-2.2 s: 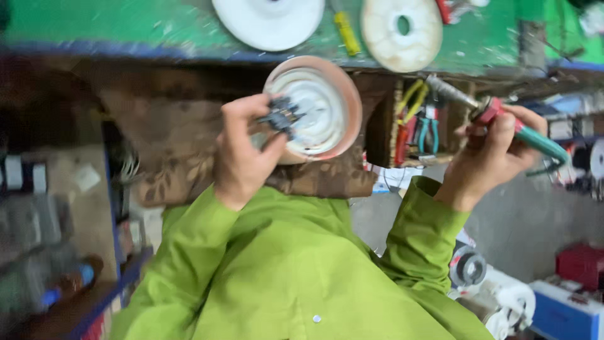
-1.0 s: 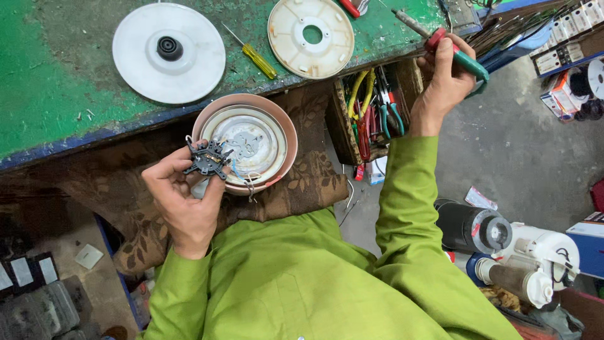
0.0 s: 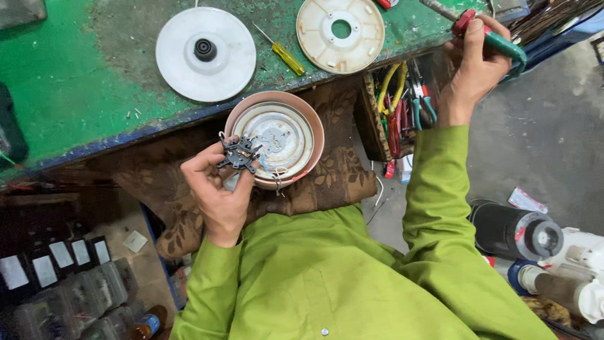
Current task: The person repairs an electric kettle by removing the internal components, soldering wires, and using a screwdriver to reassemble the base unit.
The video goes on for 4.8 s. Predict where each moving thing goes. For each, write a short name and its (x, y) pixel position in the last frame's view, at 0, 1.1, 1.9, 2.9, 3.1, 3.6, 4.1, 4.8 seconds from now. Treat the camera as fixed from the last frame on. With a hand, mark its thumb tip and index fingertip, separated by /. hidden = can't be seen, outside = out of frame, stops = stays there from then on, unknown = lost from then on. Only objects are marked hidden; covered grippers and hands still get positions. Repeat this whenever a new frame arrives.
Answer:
red and green soldering iron: (472, 26) (475, 34) (354, 125) (324, 136) stops
right hand: (478, 25)/(478, 23) (476, 26)/(476, 32) (343, 117)/(350, 110) (298, 140)/(313, 122) stops

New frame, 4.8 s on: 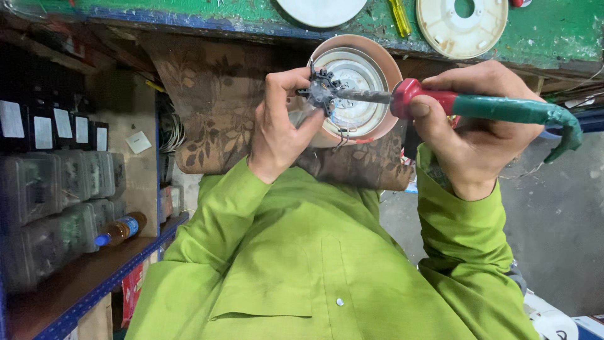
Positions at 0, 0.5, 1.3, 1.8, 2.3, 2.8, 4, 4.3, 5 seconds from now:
red and green soldering iron: (442, 102) (444, 102) (442, 106) (440, 113) (446, 117) (442, 116) outside outside outside
right hand: (416, 93)/(430, 84) (418, 93)/(432, 83) (416, 95)/(431, 87) (414, 101)/(430, 91) (424, 106)/(439, 91) (420, 106)/(436, 92) outside outside outside

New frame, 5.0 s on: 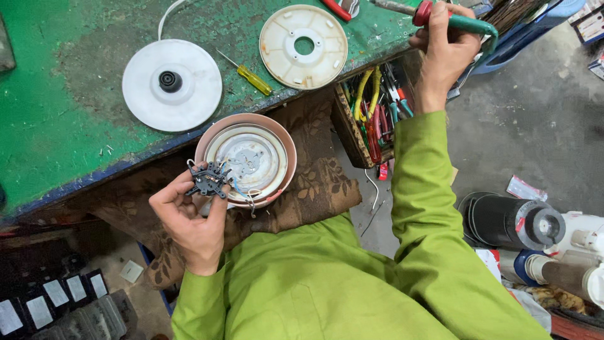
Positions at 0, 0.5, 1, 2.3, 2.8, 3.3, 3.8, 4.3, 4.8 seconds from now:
red and green soldering iron: (435, 16) (440, 24) (396, 40) (285, 142) (275, 159) (264, 170) (260, 173) (260, 177) (257, 182)
left hand: (225, 189)/(187, 188) (226, 190)/(189, 188) (229, 188)/(195, 184) (226, 193)/(198, 184) stops
right hand: (443, 5)/(440, 14) (446, 11)/(444, 20) (381, 29)/(389, 31) (268, 141)/(281, 131) (252, 160)/(264, 148) (241, 174)/(254, 158) (237, 179)/(250, 160) (237, 178)/(248, 163) (235, 184)/(245, 168)

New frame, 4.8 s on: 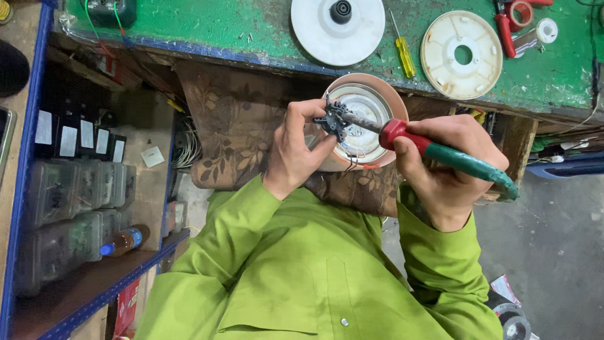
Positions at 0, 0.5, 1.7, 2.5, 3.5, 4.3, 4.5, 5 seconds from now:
red and green soldering iron: (418, 144) (413, 145) (424, 149) (413, 147) (410, 149) (430, 157) (420, 154) (407, 151)
right hand: (397, 134)/(411, 125) (392, 134)/(407, 127) (404, 140)/(421, 130) (390, 137)/(407, 128) (388, 139)/(406, 130) (412, 150)/(427, 136) (403, 148)/(418, 135) (386, 145)/(403, 133)

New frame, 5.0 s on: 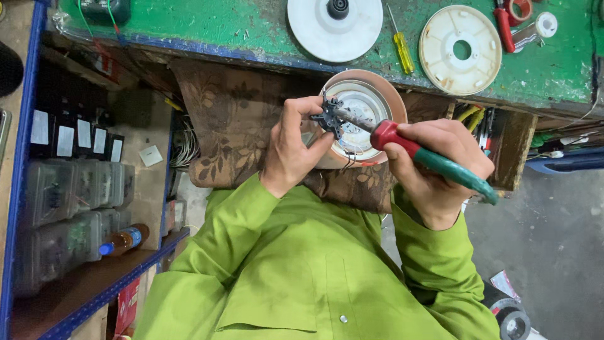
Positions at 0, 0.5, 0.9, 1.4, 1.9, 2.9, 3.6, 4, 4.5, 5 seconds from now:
red and green soldering iron: (408, 147) (481, 154) (523, 157) outside outside hidden hidden hidden hidden hidden
black kettle thermostat connector: (329, 116) (330, 115) (330, 116) (339, 119) (321, 120) (337, 115) (337, 111) (333, 115) (325, 131) (330, 155)
pink electric kettle body: (361, 117) (361, 117) (361, 117) (361, 117) (361, 117) (361, 117) (369, 110) (366, 110) (361, 122) (367, 140)
left hand: (327, 135)/(315, 112) (330, 135)/(316, 109) (326, 133)/(312, 114) (337, 133)/(326, 117) (330, 138)/(305, 114) (335, 131)/(321, 111) (336, 126)/(322, 107) (340, 128)/(320, 111) (337, 145)/(309, 125) (339, 170)/(312, 149)
right hand: (386, 141)/(404, 129) (477, 162)/(487, 149) (536, 176)/(530, 171) unknown

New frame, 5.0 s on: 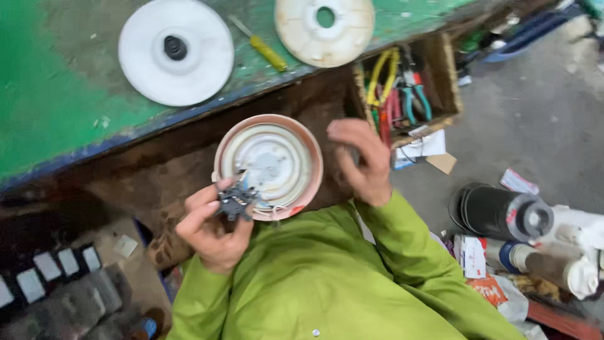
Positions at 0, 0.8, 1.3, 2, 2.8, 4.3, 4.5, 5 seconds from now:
black kettle thermostat connector: (238, 200) (229, 196) (232, 193) (231, 194) (230, 195) (225, 195) (225, 195) (210, 187)
red-handled combination pliers: hidden hidden hidden (437, 79) (448, 101) (327, 114) (307, 105) (317, 130)
left hand: (256, 207)/(215, 206) (246, 204)/(207, 206) (252, 198)/(211, 199) (248, 199)/(209, 200) (248, 204)/(214, 199) (242, 201)/(209, 200) (241, 201)/(209, 201) (231, 195)/(191, 177)
right hand: (340, 142)/(331, 134) (426, 112)/(429, 102) (382, 101)/(392, 109) (464, 89)/(444, 102) (456, 101)/(444, 89) (339, 94)/(316, 84) (293, 106)/(284, 105) (299, 131)/(292, 127)

